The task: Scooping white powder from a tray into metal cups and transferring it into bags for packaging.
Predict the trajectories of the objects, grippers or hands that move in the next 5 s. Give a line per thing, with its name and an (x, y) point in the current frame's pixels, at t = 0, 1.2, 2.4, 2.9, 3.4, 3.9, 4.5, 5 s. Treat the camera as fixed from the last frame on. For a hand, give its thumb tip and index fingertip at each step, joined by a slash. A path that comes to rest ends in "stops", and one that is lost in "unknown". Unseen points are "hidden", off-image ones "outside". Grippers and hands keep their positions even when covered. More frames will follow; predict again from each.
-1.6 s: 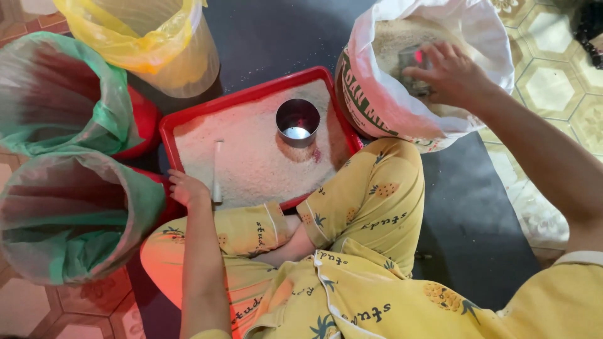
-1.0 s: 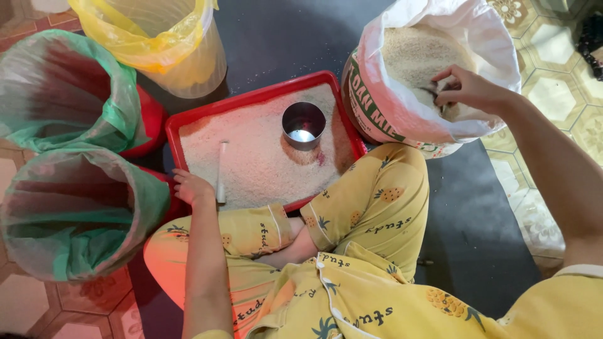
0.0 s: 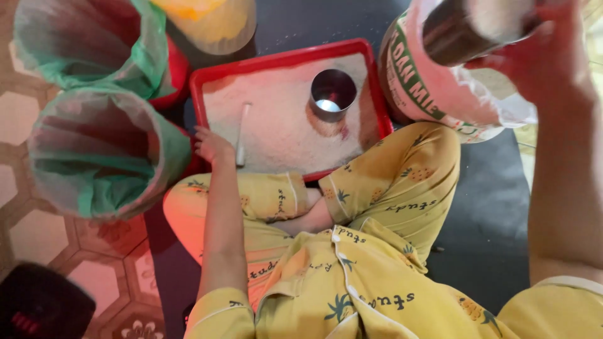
small shiny metal cup: (471, 26) (297, 85) (471, 74) (483, 52) (449, 23) (314, 79) (304, 95) (463, 31)
white leveling stick: (243, 135) (243, 135) (235, 129) (235, 130) (233, 130) (224, 134) (225, 144) (225, 144)
left hand: (209, 136)/(193, 125) (242, 134)/(229, 133) (241, 128)/(227, 131) (237, 126)/(227, 129) (235, 128)/(225, 129) (242, 122)/(237, 117) (269, 124)/(250, 115) (290, 119)/(280, 103)
right hand: (536, 10)/outside (306, 113)/(290, 102) (465, 91)/(469, 58) (520, 46)/(486, 46) (447, 44)/outside (307, 101)/(330, 61) (306, 130)/(291, 115) (469, 61)/(459, 22)

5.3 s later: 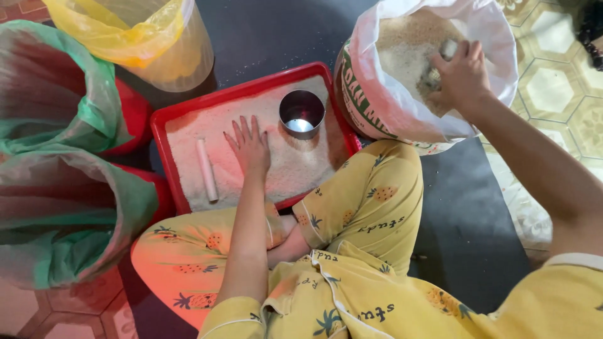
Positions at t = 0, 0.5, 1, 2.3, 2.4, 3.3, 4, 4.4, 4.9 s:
small shiny metal cup: (439, 66) (427, 84) (463, 44) (258, 106) (259, 107) (417, 49) (425, 79) (444, 56) (393, 52)
left hand: (267, 132)/(253, 116) (267, 130)/(252, 117) (259, 148)/(242, 133) (236, 146)/(221, 136) (239, 146)/(221, 137) (269, 138)/(255, 121) (270, 138)/(254, 121) (267, 140)/(244, 121) (264, 146)/(238, 132)
right hand: (433, 94)/(436, 53) (405, 85)/(416, 72) (506, 43)/(462, 41) (270, 135)/(246, 106) (274, 136)/(244, 117) (413, 74)/(426, 31) (425, 75)/(418, 71) (483, 51)/(447, 49) (455, 4)/(417, 3)

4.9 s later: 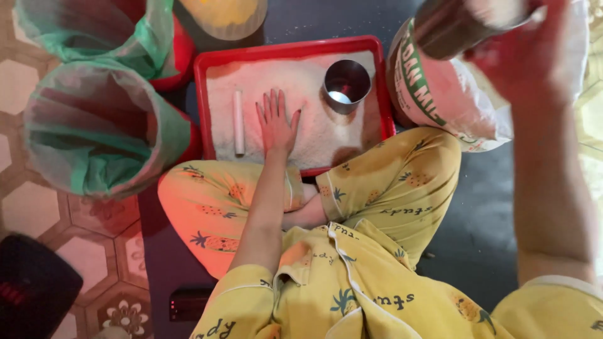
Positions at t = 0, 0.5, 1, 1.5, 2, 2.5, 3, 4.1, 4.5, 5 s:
small shiny metal cup: (466, 24) (344, 72) (320, 69) (513, 7) (474, 23) (472, 36) (508, 75) (456, 25) (336, 69) (315, 68)
left hand: (300, 112)/(279, 92) (285, 114)/(269, 99) (283, 113)/(268, 99) (319, 108)/(302, 83) (317, 106)/(305, 85) (317, 104)/(305, 83) (316, 104)/(304, 83) (299, 104)/(283, 86) (273, 114)/(264, 101) (276, 113)/(262, 100)
right hand: outside (338, 84)/(360, 53) (322, 100)/(315, 68) (485, 46)/outside (461, 41)/(493, 1) (497, 52)/(457, 52) (489, 98)/(515, 59) (505, 35)/(474, 16) (329, 95)/(347, 54) (322, 100)/(311, 71)

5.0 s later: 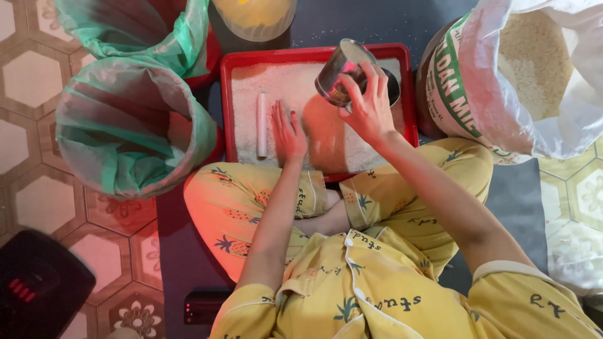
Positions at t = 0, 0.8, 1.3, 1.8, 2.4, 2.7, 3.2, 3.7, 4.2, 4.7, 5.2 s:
small shiny metal cup: (344, 73) (326, 109) (307, 97) (306, 103) (290, 110) (289, 110) (294, 105) (310, 110) (310, 97) stops
large dark metal cup: (383, 89) (383, 89) (370, 87) (361, 89) (363, 101) (359, 99) (367, 93) (356, 99) (367, 96) (366, 67) (347, 61)
left hand: (295, 115)/(281, 100) (331, 120)/(310, 111) (304, 88)/(286, 75) (302, 101)/(293, 102) (284, 113)/(275, 115) (282, 114)/(275, 117) (285, 108)/(281, 106) (302, 108)/(294, 109) (324, 106)/(324, 105) (324, 110)/(315, 96) (260, 122)/(249, 120)
right hand: (347, 105)/(340, 76) (322, 134)/(330, 104) (361, 114)/(367, 105) (358, 114)/(365, 107) (368, 99)/(394, 85) (372, 90)/(384, 88) (346, 117)/(377, 82) (339, 118)/(368, 87) (367, 99)/(397, 85) (349, 102)/(374, 60) (338, 95)/(346, 64)

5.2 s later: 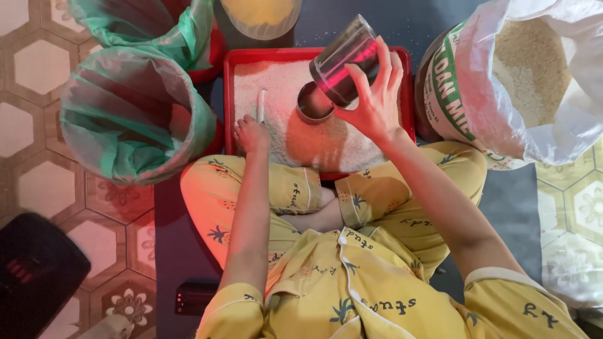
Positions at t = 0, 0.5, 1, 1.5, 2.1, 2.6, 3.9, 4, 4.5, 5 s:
small shiny metal cup: (316, 103) (316, 103) (316, 103) (316, 103) (316, 103) (316, 103) (316, 103) (316, 103) (305, 106) (201, 115)
large dark metal cup: (347, 63) (370, 84) (367, 97) (372, 101) (372, 100) (375, 103) (376, 111) stops
white leveling stick: (260, 117) (259, 117) (267, 109) (320, 96) (297, 145) (288, 154) (301, 174) stops
left hand: (261, 122)/(250, 121) (264, 122)/(251, 124) (276, 118)/(261, 110) (313, 98)/(318, 84) (293, 146)/(297, 132) (317, 170)/(317, 155) (326, 162)/(317, 160) (326, 138)/(304, 124) (325, 120)/(286, 88) (234, 129)/(163, 98)
right hand: (338, 97)/(346, 65) (351, 112)/(369, 80) (351, 123)/(369, 89) (354, 125)/(375, 92) (355, 125)/(378, 91) (355, 122)/(383, 93) (354, 129)/(386, 102) stops

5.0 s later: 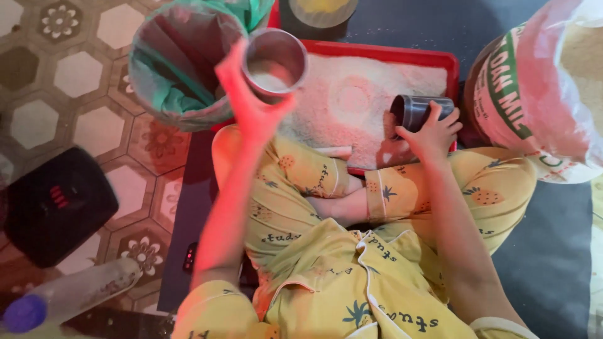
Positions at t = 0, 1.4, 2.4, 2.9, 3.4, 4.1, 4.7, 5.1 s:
small shiny metal cup: (274, 64) (322, 53) (335, 99) (352, 96) (365, 94) stops
large dark metal cup: (421, 113) (424, 110) (424, 99) (405, 107) (429, 98) (419, 60) (425, 79) (422, 100)
white leveling stick: (328, 152) (328, 152) (328, 152) (328, 152) (328, 152) (328, 152) (341, 149) (346, 133)
left hand: (295, 90)/(245, 45) (332, 82)/(304, 24) (347, 100)/(337, 103) (368, 97)/(357, 95) (382, 108)/(375, 106) (339, 141)/(335, 138) (337, 148)/(340, 135) (340, 135)/(345, 123)
right hand: (400, 129)/(433, 103) (399, 121)/(444, 96) (395, 116)/(434, 91) (397, 110)/(431, 96) (423, 98)/(460, 92) (393, 92)/(427, 52) (406, 109)/(428, 74) (402, 122)/(431, 88)

